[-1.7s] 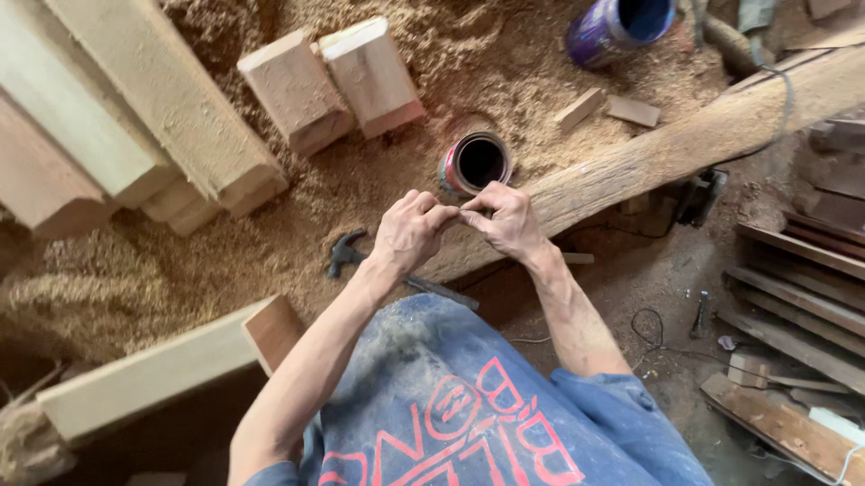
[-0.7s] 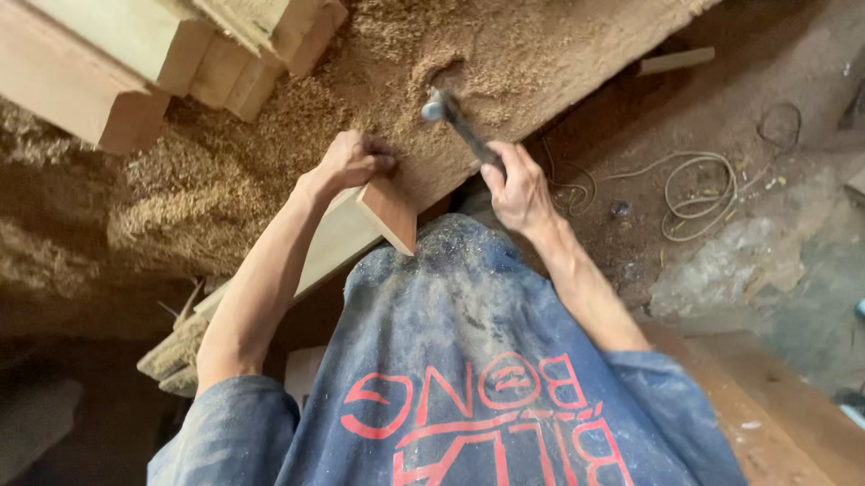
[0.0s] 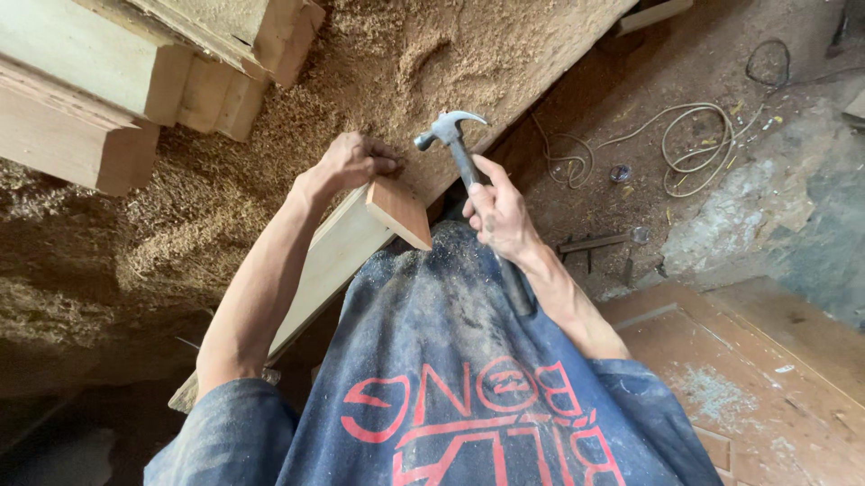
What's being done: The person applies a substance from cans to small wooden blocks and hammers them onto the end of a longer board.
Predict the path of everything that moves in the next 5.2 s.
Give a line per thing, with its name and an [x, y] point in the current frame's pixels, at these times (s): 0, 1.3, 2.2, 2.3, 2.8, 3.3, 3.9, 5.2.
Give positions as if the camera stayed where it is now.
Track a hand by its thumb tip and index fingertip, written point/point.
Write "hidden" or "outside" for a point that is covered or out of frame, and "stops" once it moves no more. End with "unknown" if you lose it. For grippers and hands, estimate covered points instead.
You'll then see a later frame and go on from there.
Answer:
claw hammer: [480, 200] [473, 191] [484, 168] [506, 136] [459, 193] [472, 198] [493, 188] [518, 157]
long pale wooden board: [324, 267] [324, 267] [282, 267] [285, 271] [284, 266] [283, 270] [293, 252] [300, 239]
left hand: [391, 167]/[394, 159] [372, 238]/[335, 179] [409, 209]/[374, 168] [410, 213]/[377, 171] [407, 210]/[378, 170] [403, 207]/[375, 165] [402, 191]/[367, 181] [401, 190]/[376, 163]
right hand: [475, 190]/[473, 162] [464, 175]/[468, 148] [482, 158]/[481, 136] [496, 136]/[500, 116] [458, 166]/[458, 146] [459, 184]/[458, 161] [480, 173]/[481, 150] [505, 146]/[501, 127]

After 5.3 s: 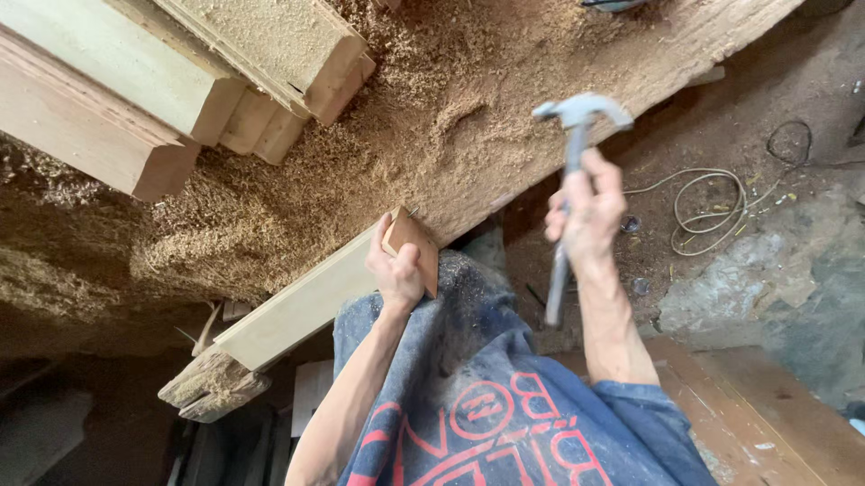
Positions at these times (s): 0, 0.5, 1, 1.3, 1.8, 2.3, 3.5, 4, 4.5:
claw hammer: [569, 196] [615, 181] [603, 191] [521, 233] [511, 253] [562, 210] [539, 230] [587, 207] [628, 148]
long pale wooden board: [311, 294] [312, 302] [308, 305] [307, 311] [303, 314] [307, 327] [349, 276] [369, 251] [370, 251]
small reddish wooden block: [414, 246] [416, 250] [414, 250] [416, 254] [414, 257] [413, 265] [465, 216] [503, 196] [502, 191]
left hand: [409, 247]/[387, 213] [409, 245]/[389, 214] [407, 243]/[386, 211] [405, 243]/[385, 212] [403, 243]/[382, 211] [396, 250]/[375, 220] [447, 245]/[418, 187] [474, 224]/[449, 169] [479, 225]/[448, 172]
right hand: [565, 180]/[567, 166] [588, 166]/[593, 151] [574, 177]/[572, 168] [506, 206]/[510, 181] [495, 217]/[494, 196] [548, 184]/[547, 171] [535, 203]/[536, 178] [565, 184]/[562, 167] [588, 155]/[586, 142]

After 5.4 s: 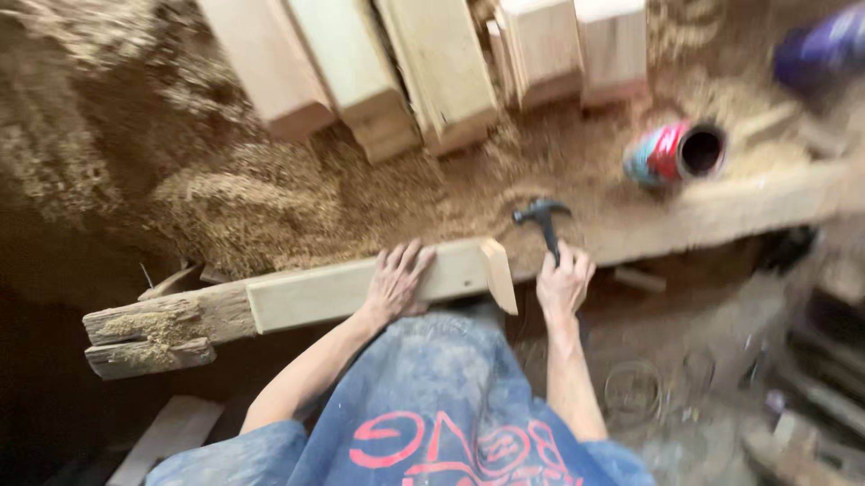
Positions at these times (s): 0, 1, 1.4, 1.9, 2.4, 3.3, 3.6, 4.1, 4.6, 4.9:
claw hammer: [554, 254] [562, 234] [559, 223] [576, 255] stops
long pale wooden board: [368, 288] [242, 125] outside [227, 40] stops
small reddish wooden block: [499, 275] outside outside outside outside hidden hidden hidden hidden hidden
long pale wooden board: [341, 51] [341, 51] [341, 51] [341, 51] outside [374, 280] [378, 270] [376, 269] [342, 274] [358, 277]
small reddish wooden block: [612, 47] [612, 47] [612, 47] [612, 47] [612, 47] [612, 47] [612, 47] [640, 26] [683, 48] [572, 166]
left hand: [424, 308]/[433, 248] [257, 66]/[162, 40] outside [289, 93]/[267, 84] [331, 212]/[325, 207] [394, 283]/[398, 291] [412, 288]/[391, 276] [425, 283]/[437, 231] [400, 290]/[405, 238] [476, 245]/[450, 211]
right hand: [549, 253]/[560, 240] [557, 228]/[572, 215] [556, 225]/[575, 210] [441, 110]/[446, 77] [375, 71]/outside [492, 287]/[451, 250] [495, 186]/[493, 167] [566, 84]/[615, 17] [683, 69]/[677, 51] [633, 183]/[566, 169]

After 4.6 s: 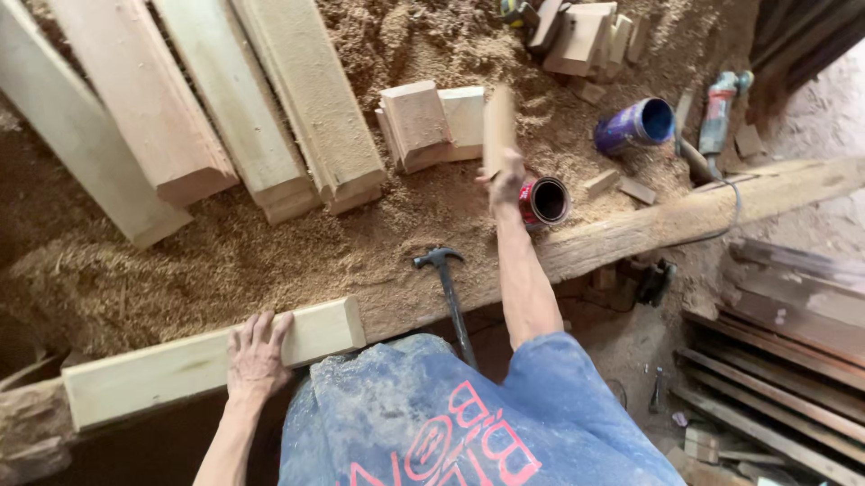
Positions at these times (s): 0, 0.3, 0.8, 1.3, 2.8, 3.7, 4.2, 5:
long pale wooden board: [216, 362] [225, 359] [184, 368] stops
small reddish wooden block: [499, 132] [428, 225] [281, 330] [259, 351] [279, 325] [268, 332] [268, 335] [254, 337]
left hand: [287, 371]/[288, 313] [355, 308]/[329, 280] [282, 326]/[252, 295] [257, 377]/[204, 400] [281, 350]/[263, 354] [269, 355]/[257, 360] [268, 356]/[256, 361] [385, 320]/[375, 308]
right hand: [497, 146]/[495, 134] [474, 233]/[423, 228] [550, 196]/[553, 199] [514, 234]/[519, 233] [515, 224]/[512, 221] [526, 226]/[515, 225] [550, 210]/[535, 204] [429, 286]/[431, 294]

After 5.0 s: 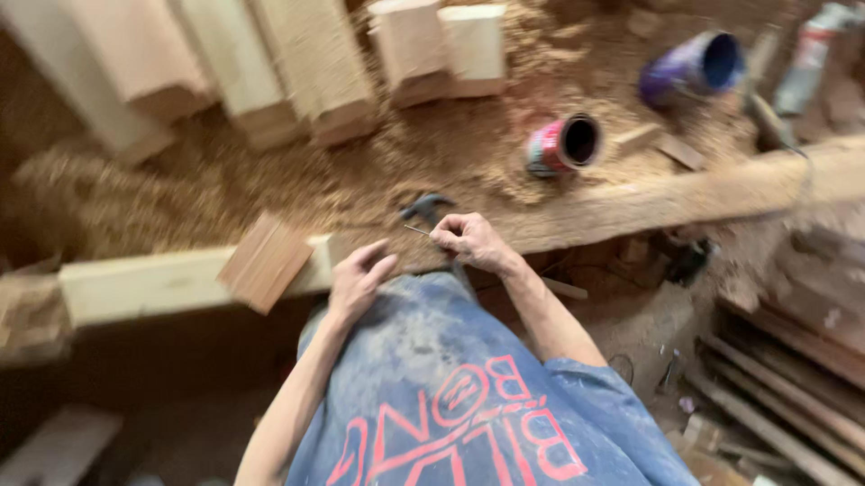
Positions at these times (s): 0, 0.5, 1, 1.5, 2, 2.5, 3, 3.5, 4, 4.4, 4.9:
claw hammer: [443, 243] [443, 243] [435, 259] [376, 301] [310, 320] [290, 329] [318, 341] [330, 319] [313, 319] [303, 317] [303, 319]
small reddish wooden block: [265, 262] [265, 262] [251, 255] [253, 287] [251, 293] [255, 292] [255, 292] [254, 291] [272, 288] stops
thin metal nail: [418, 231] [334, 249] [251, 242] [268, 264] [271, 280] [278, 280] hidden hidden hidden hidden hidden
left hand: [388, 261]/[381, 248] [334, 251]/[339, 249] [256, 236]/[256, 235] [270, 266]/[267, 259] [270, 283]/[269, 276] [270, 284]/[277, 279] [273, 287]/[278, 280] [283, 319]/[267, 261] [300, 316]/[276, 257] [303, 312]/[278, 259] [294, 309]/[279, 260]
right hand: [436, 231]/[438, 240] [390, 254]/[402, 256] [419, 235]/[436, 223] [358, 298]/[374, 276] [289, 319]/[303, 294] [280, 330]/[289, 313] [296, 342]/[300, 323] [316, 322]/[326, 308] [304, 316]/[315, 303] [301, 318]/[306, 305] [294, 317]/[306, 311]

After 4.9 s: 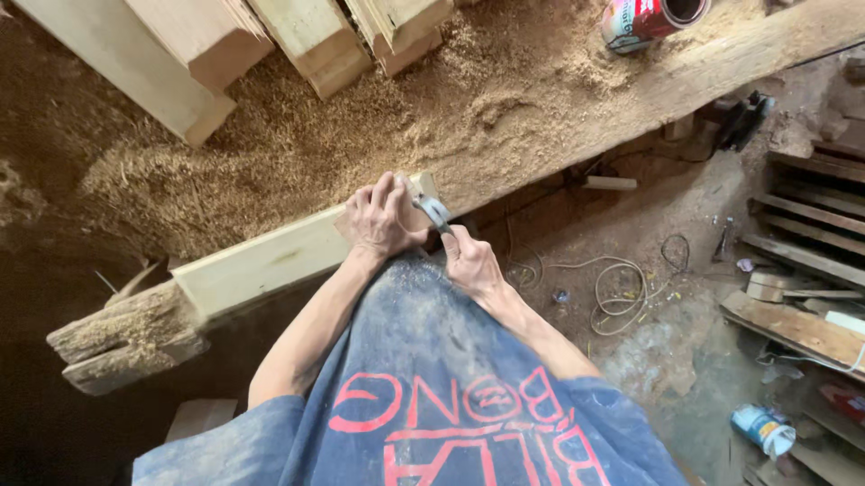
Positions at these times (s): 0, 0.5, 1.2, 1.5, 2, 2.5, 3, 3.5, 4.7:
claw hammer: [449, 238] [478, 220] [501, 190] stops
long pale wooden board: [304, 247] [304, 247] [304, 247] [304, 247] [307, 250] [306, 247] [297, 249] [290, 251] [316, 234]
small reddish wooden block: [387, 219] [384, 217] [443, 231] [478, 194] [433, 215] [434, 221] [437, 218] [438, 219] [427, 208]
left hand: [421, 233]/[399, 185] [422, 230]/[398, 181] [448, 207]/[427, 189] [397, 204]/[389, 158] [431, 227]/[418, 172] [430, 223]/[416, 172] [432, 235]/[413, 174] [429, 227]/[415, 173] [450, 219]/[417, 189]
right hand: [445, 236]/[449, 229] [474, 215]/[475, 202] [428, 229]/[441, 210] [459, 218]/[472, 205] [438, 232]/[451, 214] [435, 238]/[449, 217] [432, 238]/[446, 224] [429, 238]/[447, 228] [442, 243]/[447, 220]

